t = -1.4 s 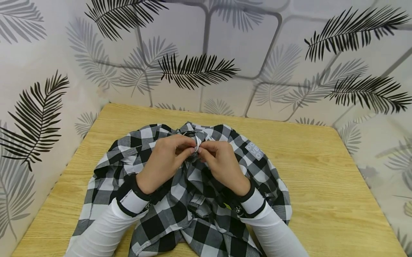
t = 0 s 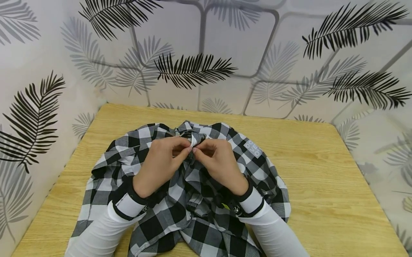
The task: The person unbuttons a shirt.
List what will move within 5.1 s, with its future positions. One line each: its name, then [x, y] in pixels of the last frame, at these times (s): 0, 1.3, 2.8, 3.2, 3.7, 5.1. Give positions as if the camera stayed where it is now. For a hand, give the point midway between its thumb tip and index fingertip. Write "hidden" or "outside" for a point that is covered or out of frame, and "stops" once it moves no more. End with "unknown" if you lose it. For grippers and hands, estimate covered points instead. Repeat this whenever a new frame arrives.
left hand: [194, 147] [193, 140] [196, 151] [185, 140] [189, 149] [195, 145]
right hand: [195, 149] [197, 145] [206, 138] [191, 157] [199, 147] [197, 148]

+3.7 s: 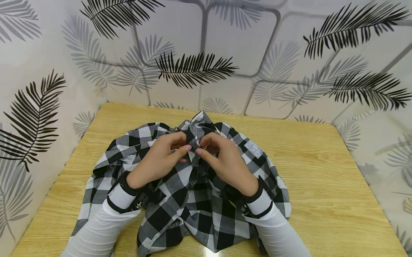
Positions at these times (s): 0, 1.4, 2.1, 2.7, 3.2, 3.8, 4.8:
left hand: [190, 148] [196, 145] [196, 147] [182, 136] [182, 194] [194, 127] [185, 115]
right hand: [200, 146] [198, 148] [197, 151] [230, 139] [233, 199] [210, 131] [225, 107]

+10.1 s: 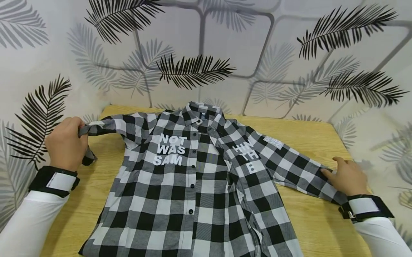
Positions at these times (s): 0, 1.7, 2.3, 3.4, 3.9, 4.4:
right hand: [318, 162] [298, 167] [254, 143] [217, 130] [220, 125] [222, 123]

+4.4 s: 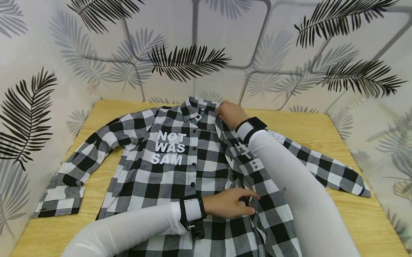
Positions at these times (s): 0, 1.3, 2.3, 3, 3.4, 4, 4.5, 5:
left hand: [253, 198] [260, 209] [225, 212] [219, 238] [212, 250] [194, 159] [150, 135] [159, 127]
right hand: [218, 117] [222, 106] [222, 99] [211, 122] [215, 125] [224, 127] [241, 142] [238, 125]

